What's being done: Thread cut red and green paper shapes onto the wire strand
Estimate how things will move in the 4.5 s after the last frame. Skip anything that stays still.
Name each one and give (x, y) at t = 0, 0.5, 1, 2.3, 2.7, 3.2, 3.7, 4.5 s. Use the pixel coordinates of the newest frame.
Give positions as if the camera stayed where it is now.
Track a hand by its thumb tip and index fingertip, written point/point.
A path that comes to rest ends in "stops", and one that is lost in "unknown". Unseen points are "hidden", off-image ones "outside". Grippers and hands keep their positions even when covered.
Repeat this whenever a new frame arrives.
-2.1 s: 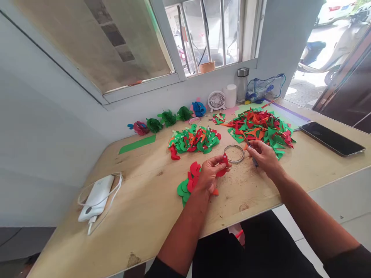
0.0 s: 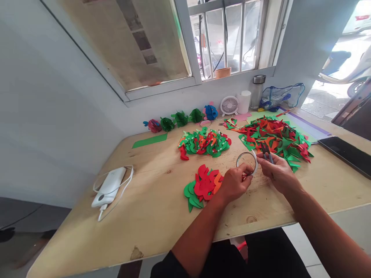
white tape roll: (246, 163) (247, 166) (247, 165) (238, 171) (238, 174) stops
small black thread snips: (267, 154) (265, 154) (262, 158) (260, 160) (259, 162) (258, 163) (258, 163) (256, 160)
red paper cutout: (244, 177) (243, 175) (242, 173) (227, 167) hidden hidden hidden hidden
left hand: (252, 178)/(255, 176) (254, 180)/(255, 174) (252, 175)/(251, 160) (239, 168)/(244, 161) (239, 169)/(242, 164) (238, 170)/(242, 165) (238, 170)/(242, 166) (245, 166)/(242, 165)
right hand: (258, 159)/(257, 157) (256, 161)/(256, 158) (253, 161)/(256, 163) (260, 156)/(253, 164) (260, 157)/(251, 167) stops

